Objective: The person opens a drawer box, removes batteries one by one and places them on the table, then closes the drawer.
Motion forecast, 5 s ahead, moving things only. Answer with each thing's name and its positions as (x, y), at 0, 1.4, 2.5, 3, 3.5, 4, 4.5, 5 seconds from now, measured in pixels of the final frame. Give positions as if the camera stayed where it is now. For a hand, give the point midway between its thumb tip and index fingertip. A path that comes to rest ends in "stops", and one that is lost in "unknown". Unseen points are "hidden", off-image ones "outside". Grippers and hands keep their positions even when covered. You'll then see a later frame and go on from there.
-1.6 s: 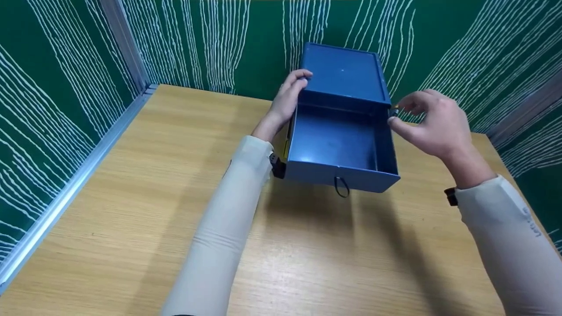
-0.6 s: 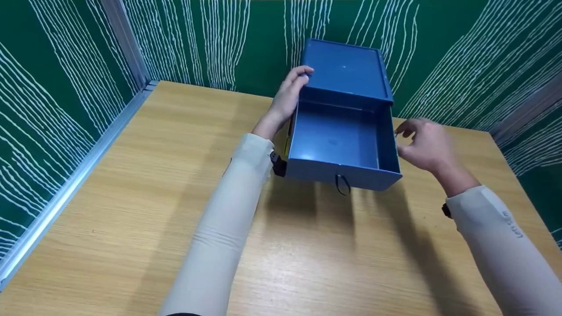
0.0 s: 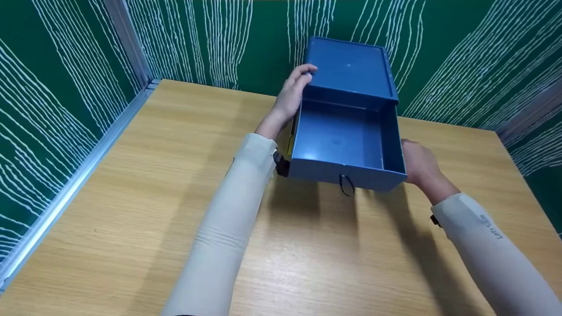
blue drawer with black loop handle: (347, 142) (347, 142) (347, 142) (347, 142) (346, 139) (346, 139) (345, 132) (346, 117)
left hand: (322, 71) (323, 71) (321, 71) (321, 71) (289, 103) (319, 69) stops

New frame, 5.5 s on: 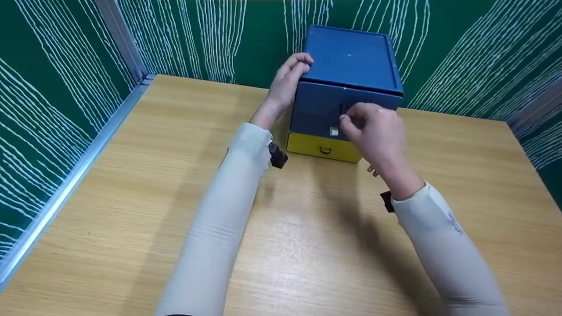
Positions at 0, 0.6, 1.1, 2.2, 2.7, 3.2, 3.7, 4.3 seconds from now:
blue drawer with white handle: (332, 126) (332, 126) (332, 126) (336, 127) (335, 134) (336, 141) (337, 145) (337, 147)
right hand: (356, 116) (353, 110) (351, 125) (338, 138) (335, 150) (338, 168) (339, 178) (353, 134)

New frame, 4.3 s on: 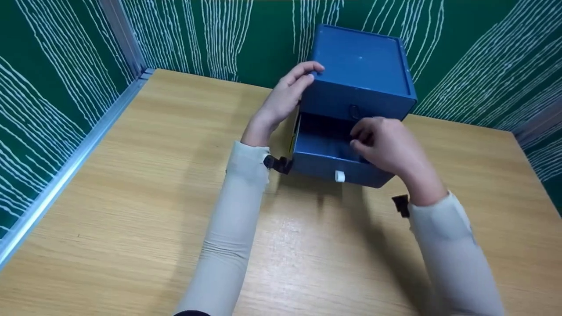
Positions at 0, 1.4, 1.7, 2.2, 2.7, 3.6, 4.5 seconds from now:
blue and black battery: hidden hidden hidden hidden hidden (391, 140) (412, 143)
right hand: (362, 140) (389, 155) (382, 153) (381, 154) (381, 153) (401, 139) (421, 145)

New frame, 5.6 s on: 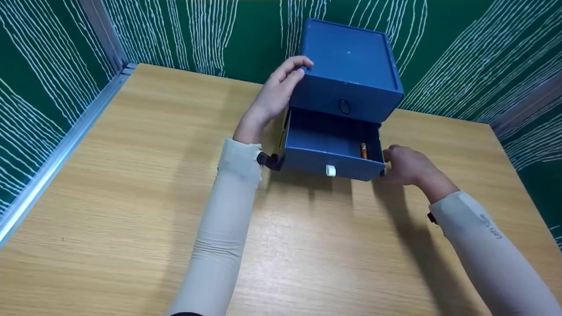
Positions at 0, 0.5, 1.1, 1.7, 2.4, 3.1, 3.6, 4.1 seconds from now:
right hand: (390, 169) (389, 172) (391, 172) (402, 131) (377, 145) (379, 150) (380, 147) (376, 146)

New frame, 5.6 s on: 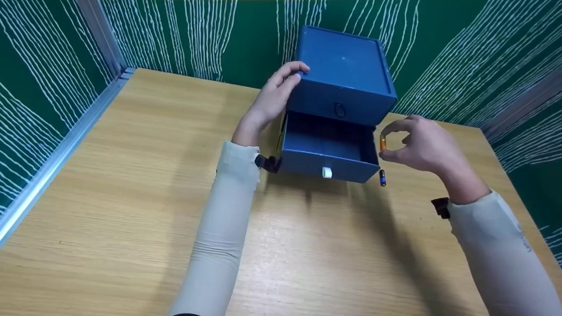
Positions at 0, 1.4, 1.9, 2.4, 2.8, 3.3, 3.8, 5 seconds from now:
blue drawer with white handle: (329, 148) (329, 148) (329, 148) (329, 148) (329, 148) (329, 146) (328, 136) (327, 130)
orange and gold battery: (383, 143) (378, 174) (375, 175) stops
right hand: (390, 145) (383, 174) (383, 175) (398, 145) (362, 167) (334, 179) (330, 160) (320, 159)

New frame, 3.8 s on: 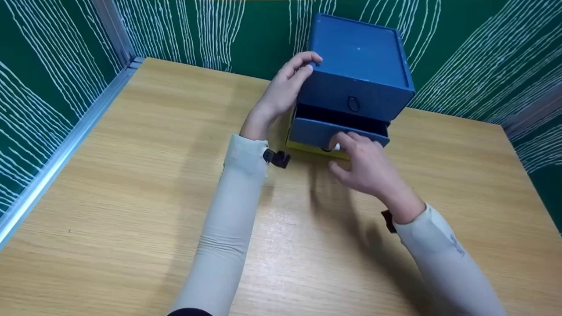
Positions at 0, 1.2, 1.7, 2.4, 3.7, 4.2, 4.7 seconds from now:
yellow drawer: (318, 150) (325, 144) (328, 149) (327, 161) (325, 168) stops
right hand: (341, 155) (331, 154) (325, 173) (326, 198) (335, 162) stops

